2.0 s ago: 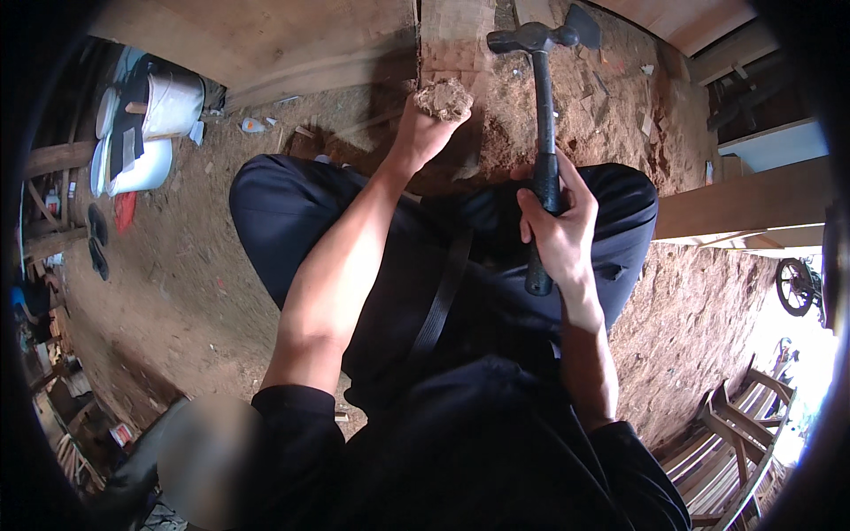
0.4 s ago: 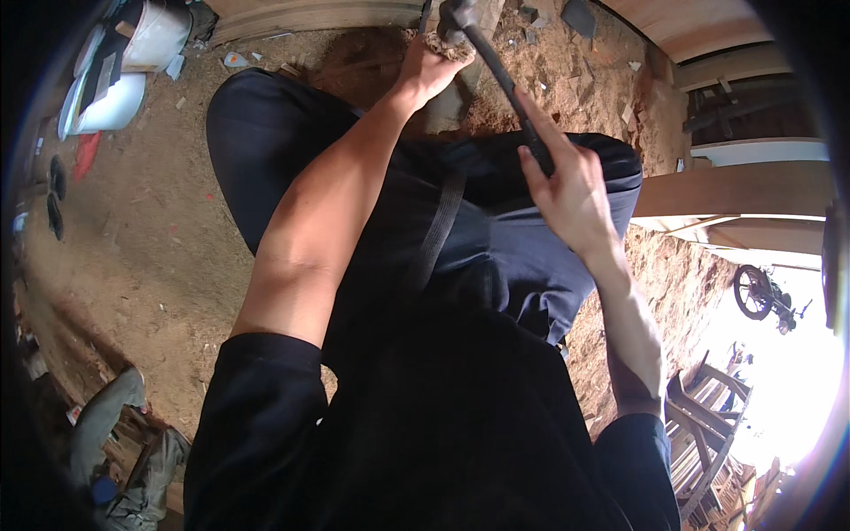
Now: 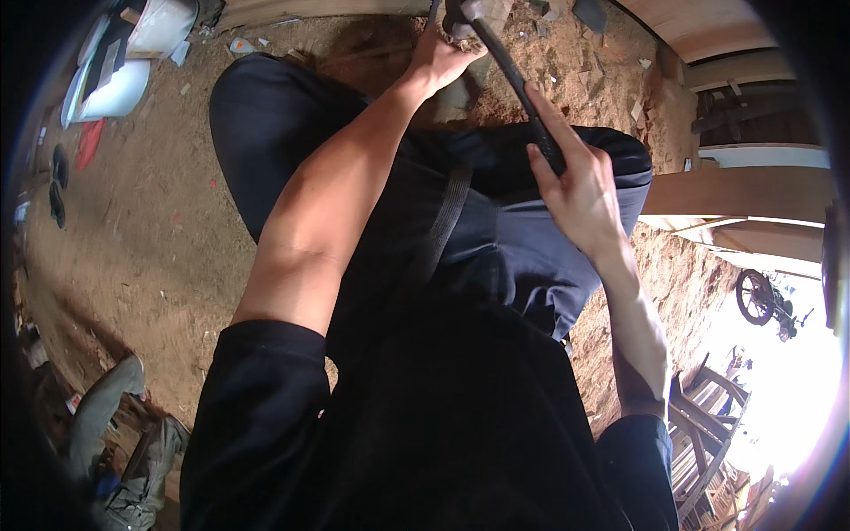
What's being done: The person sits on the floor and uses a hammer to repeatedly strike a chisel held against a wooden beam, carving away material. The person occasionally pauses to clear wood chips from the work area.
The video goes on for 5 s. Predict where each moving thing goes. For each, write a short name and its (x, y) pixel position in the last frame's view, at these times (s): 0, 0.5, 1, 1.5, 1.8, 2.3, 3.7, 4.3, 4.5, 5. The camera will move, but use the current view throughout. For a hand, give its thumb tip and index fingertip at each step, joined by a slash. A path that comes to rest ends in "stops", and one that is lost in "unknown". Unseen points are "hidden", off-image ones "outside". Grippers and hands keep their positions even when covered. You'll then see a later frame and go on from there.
ball-peen hammer with black grip: (523, 93) (540, 97) (538, 110) (579, 99) (584, 112) (553, 124) (544, 110) (590, 98) (534, 109) (600, 97)
left hand: (488, 39)/(482, 33) (482, 42)/(482, 27) (496, 44)/(492, 31) (491, 52)/(485, 29) (498, 41)/(489, 28) (492, 57)/(489, 33) (468, 69)/(455, 52) (466, 70)/(446, 53) (459, 68)/(444, 52) (466, 66)/(447, 56)
right hand: (540, 151)/(538, 88) (543, 139)/(553, 76) (540, 160)/(552, 94) (560, 154)/(590, 84) (562, 173)/(594, 109) (538, 177)/(566, 119) (551, 168)/(565, 108) (554, 153)/(586, 84) (542, 162)/(552, 100) (575, 149)/(604, 89)

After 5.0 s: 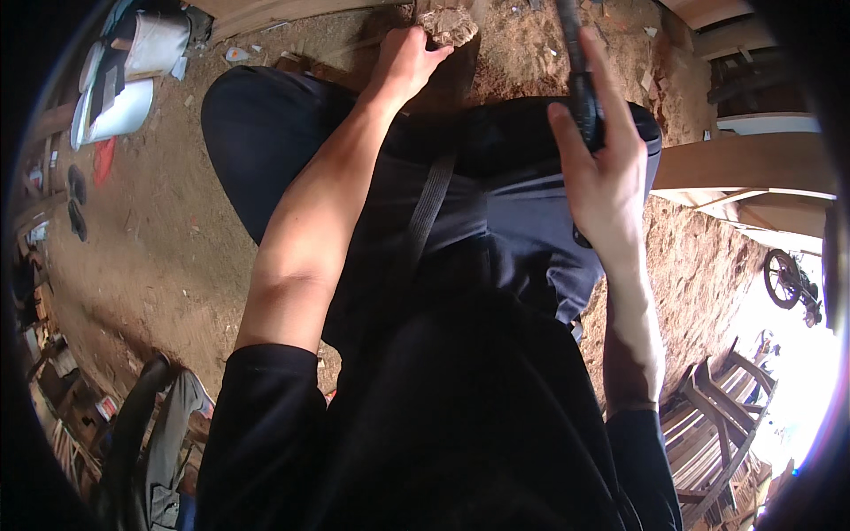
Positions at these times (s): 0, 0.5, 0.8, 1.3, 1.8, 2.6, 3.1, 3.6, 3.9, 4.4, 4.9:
ball-peen hammer with black grip: (576, 56) (585, 39) (570, 62) (562, 81) (548, 91) (549, 83) (508, 102) (495, 86) (494, 81) (523, 54) (526, 67)
chisel with frayed wooden handle: (448, 28) (446, 31) (444, 28) (445, 24) (445, 24) (444, 34) (436, 46) (431, 41) (438, 33) stops
left hand: (451, 48)/(432, 40) (452, 50)/(436, 37) (450, 47)/(432, 38) (459, 33)/(448, 21) (463, 30)/(453, 22) (455, 49)/(441, 38) (445, 58)/(431, 48) (447, 52)/(430, 38) (446, 49)/(433, 35) (450, 49)/(434, 40) (446, 55)/(433, 39)
right hand: (557, 114)/(579, 47) (560, 100)/(590, 28) (558, 123)/(583, 53) (551, 143)/(573, 77) (539, 149)/(559, 85) (531, 146)/(552, 79) (516, 165)/(520, 103) (513, 159)/(513, 87) (511, 140)/(505, 73) (524, 121)/(533, 48) (529, 128)/(544, 61)

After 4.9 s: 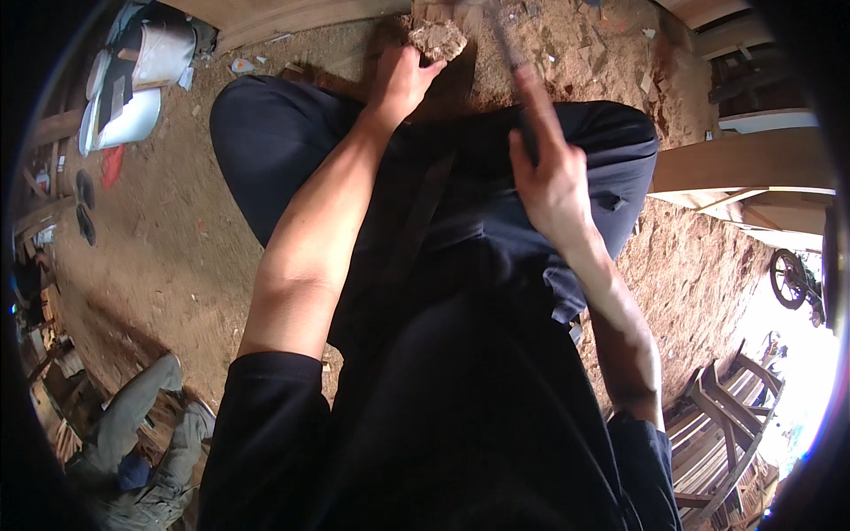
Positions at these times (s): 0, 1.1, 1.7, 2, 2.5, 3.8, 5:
ball-peen hammer with black grip: (518, 77) (558, 106) stops
chisel with frayed wooden handle: (436, 42) (403, 25) (428, 43) (428, 47) (422, 42) (451, 18) (462, 24)
left hand: (446, 64)/(434, 49) (429, 42)/(418, 27) (444, 59)/(431, 41) (441, 66)/(428, 47) (437, 62)/(425, 49) (466, 36)/(450, 31) (469, 41)/(457, 27)
right hand: (523, 136)/(535, 70) (539, 148)/(571, 99) (535, 147)/(566, 107) (536, 148)/(566, 108) (537, 149)/(567, 111) (535, 149)/(562, 112) (534, 149)/(559, 112)

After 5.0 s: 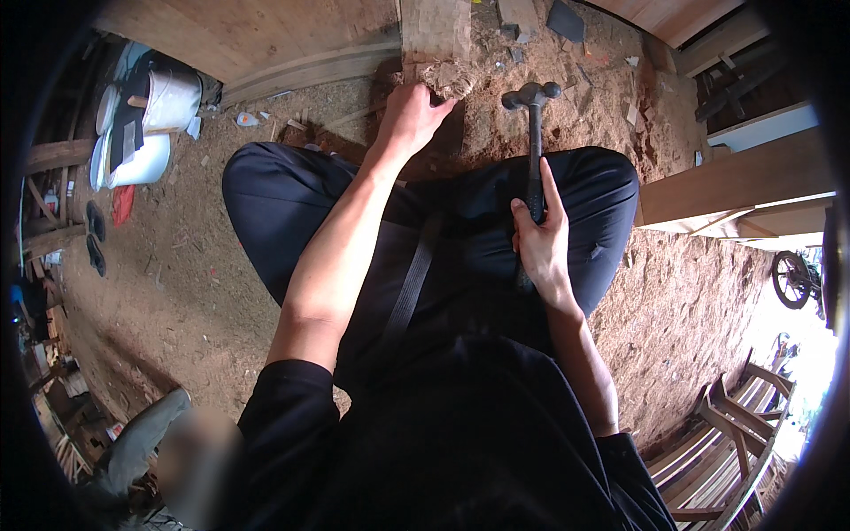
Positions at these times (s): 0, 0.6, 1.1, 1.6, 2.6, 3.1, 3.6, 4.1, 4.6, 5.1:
ball-peen hammer with black grip: (535, 165) (549, 153) (488, 157) (530, 143) (524, 113) (499, 121) (524, 116) (542, 117) (508, 134) (580, 119)
left hand: (453, 100)/(441, 85) (452, 107)/(441, 97) (446, 109)/(440, 103) (452, 104)/(441, 93) (453, 99)/(442, 85) (449, 101)/(435, 90) (454, 108)/(432, 106) (457, 106)/(434, 104) (451, 103)/(429, 102) (457, 107)/(433, 109)
right hand: (517, 205)/(540, 164) (533, 202)/(558, 153) (504, 212)/(504, 147) (529, 206)/(547, 135) (520, 172)/(530, 109) (519, 172)/(521, 109) (518, 178)/(536, 104) (519, 180)/(533, 118) (519, 183)/(523, 122) (535, 180)/(561, 115)

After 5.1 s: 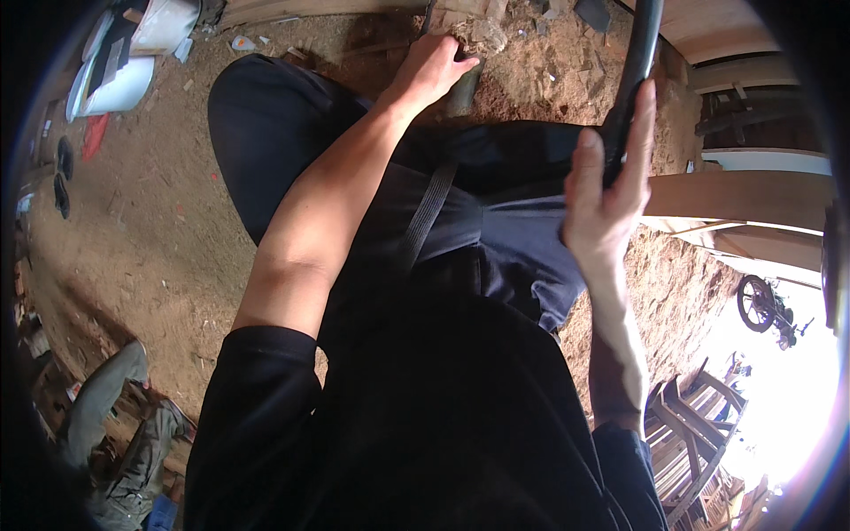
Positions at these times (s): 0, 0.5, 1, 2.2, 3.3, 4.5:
ball-peen hammer with black grip: (631, 90) (541, 108) (548, 115) (577, 129) (559, 109) (531, 111)
chisel with frayed wooden handle: (478, 38) (482, 47) (476, 63) (477, 39) (477, 50) (470, 56)
left hand: (478, 59)/(451, 57) (475, 65)/(452, 58) (468, 84)/(450, 73) (477, 62)/(445, 58) (471, 69)/(442, 68) (475, 72)/(445, 69)
right hand: (573, 137)/(614, 82) (548, 152)/(574, 98) (547, 160)/(567, 102) (559, 170)/(591, 129) (556, 149)/(574, 92) (540, 154)/(566, 95)

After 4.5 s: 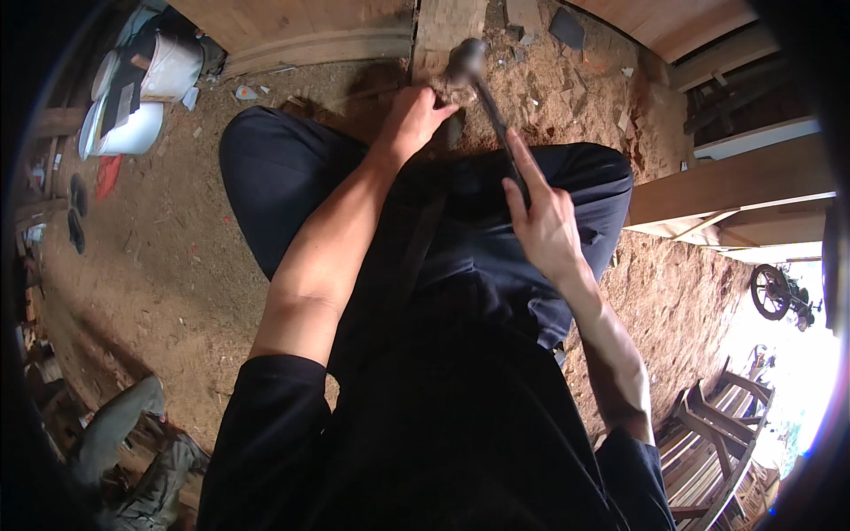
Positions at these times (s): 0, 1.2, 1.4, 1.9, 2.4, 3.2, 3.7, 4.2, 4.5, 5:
ball-peen hammer with black grip: (503, 137) (507, 156) (566, 125) (547, 136) (522, 149) (548, 109) (524, 144) (507, 147) (585, 113) (580, 109)
chisel with frayed wooden handle: (452, 92) (450, 97) (450, 91) (464, 87) (457, 79) (460, 90) (449, 93) (434, 91) stops
right hand: (517, 175)/(532, 117) (516, 196)/(526, 139) (538, 181)/(565, 121) (535, 180)/(551, 133) (538, 182)/(556, 132) (543, 168)/(562, 108) (523, 180)/(537, 122) (518, 189)/(524, 136) (557, 166)/(591, 106) (553, 167)/(582, 104)

